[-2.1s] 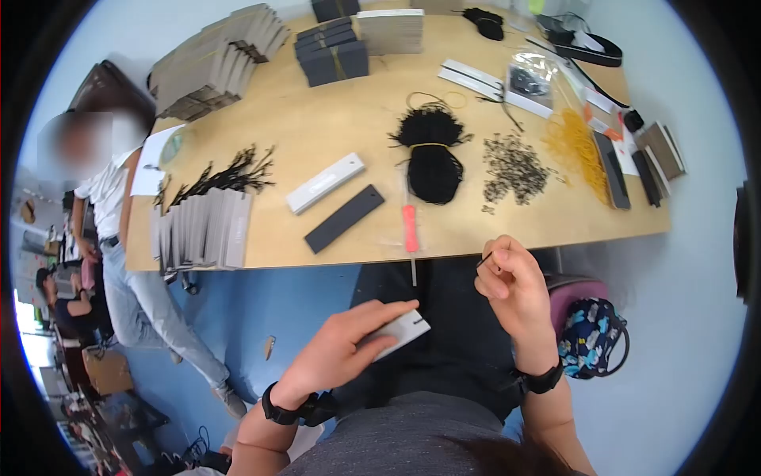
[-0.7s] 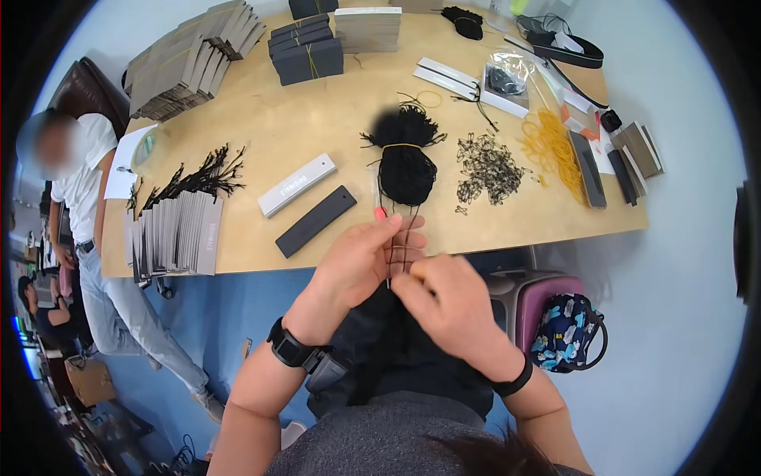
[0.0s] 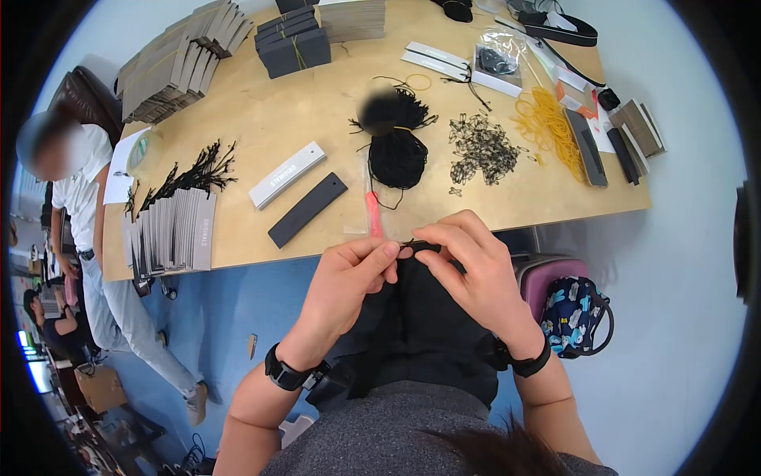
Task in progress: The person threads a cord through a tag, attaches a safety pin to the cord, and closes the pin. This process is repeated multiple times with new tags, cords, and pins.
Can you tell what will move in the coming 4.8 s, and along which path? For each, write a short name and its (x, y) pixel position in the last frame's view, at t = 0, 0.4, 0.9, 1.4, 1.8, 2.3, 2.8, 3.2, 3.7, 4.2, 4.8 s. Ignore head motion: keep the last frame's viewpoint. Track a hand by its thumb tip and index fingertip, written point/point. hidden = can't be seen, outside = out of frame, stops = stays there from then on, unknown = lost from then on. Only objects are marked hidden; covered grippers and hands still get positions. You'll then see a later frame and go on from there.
black cord loop: (410, 245) (405, 258) (399, 266) (402, 275) (375, 269) (383, 269) (389, 266) (394, 266) (394, 268) (389, 269) (398, 278)
small dark safety pin: hidden hidden hidden hidden hidden (467, 187) (470, 195) (414, 264) (400, 267) (401, 263) (394, 272)
small dark safety pin: hidden hidden hidden hidden hidden (460, 189) (445, 199) stops
left hand: (391, 243)/(406, 251) (396, 259)/(401, 262) (392, 264)/(396, 262) (395, 276)/(395, 272) (368, 271)/(369, 267) (377, 269)/(380, 264) (382, 269)/(384, 263) (387, 269)/(389, 261) (387, 273)/(389, 265) (374, 272)/(381, 267) (384, 283)/(391, 273)
right hand: (425, 256)/(426, 238) (415, 261)/(417, 253) (426, 267)/(425, 245) (415, 278)/(422, 264) (466, 196)/(469, 196) (477, 193)/(477, 199) (479, 203)/(481, 205) (416, 261)/(412, 273) (400, 273)/(399, 282) (413, 270)/(418, 261) (403, 287)/(409, 278)

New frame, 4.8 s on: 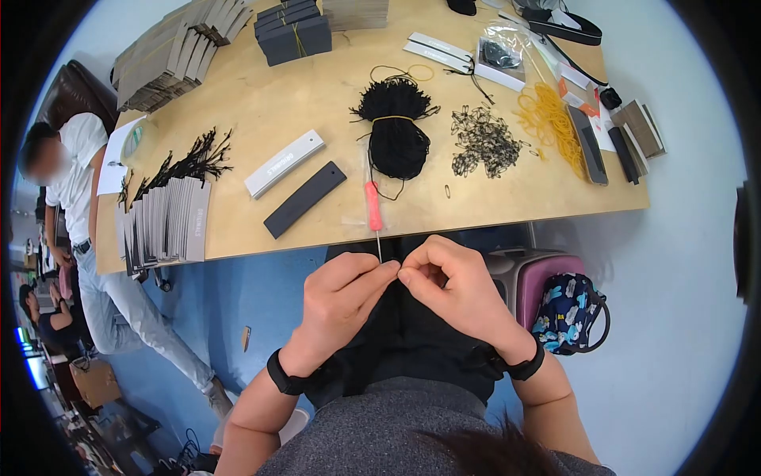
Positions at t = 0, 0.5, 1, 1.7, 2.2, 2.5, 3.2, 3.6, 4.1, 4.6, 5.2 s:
black cord loop: (398, 270) (393, 277) (385, 270) (384, 258) (401, 268) (385, 262) (401, 268) (404, 279) (402, 287) (401, 292) (396, 274)
small dark safety pin: (396, 265) (389, 272) (388, 266) (385, 258) (425, 258) hidden hidden hidden hidden hidden hidden
light grey paper tag: (284, 162) (284, 162) (284, 162) (284, 162) (284, 162) (284, 162) (289, 156) (299, 173) (308, 189) (305, 186) (365, 278)
left hand: (385, 276)/(391, 265) (382, 269)/(394, 271) (380, 277)/(382, 275) (379, 264)/(383, 259) (375, 273)/(387, 264) (366, 263)/(373, 258) (297, 150)/(291, 127) (304, 174)/(295, 152) (316, 192)/(309, 172) (315, 189)/(308, 169) (369, 286)/(368, 262)
right hand: (404, 280)/(410, 271) (408, 276)/(402, 262) (398, 279)/(397, 268) (392, 268)/(400, 260) (429, 263)/(438, 257) (469, 245)/(472, 225) (410, 275)/(413, 274) (416, 287)/(419, 283) (414, 298)/(417, 295) (413, 302)/(416, 298) (411, 287)/(413, 281)

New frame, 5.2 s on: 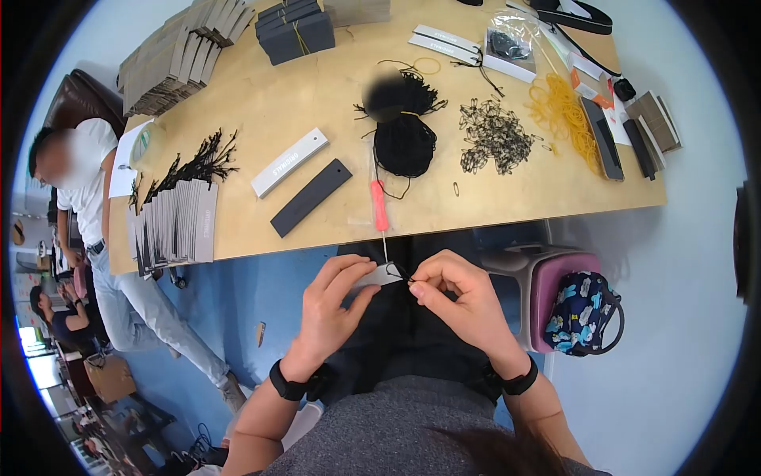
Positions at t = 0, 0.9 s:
black cord loop: (401, 276) (388, 262)
right hand: (416, 289)/(418, 283) (399, 271)/(403, 264)

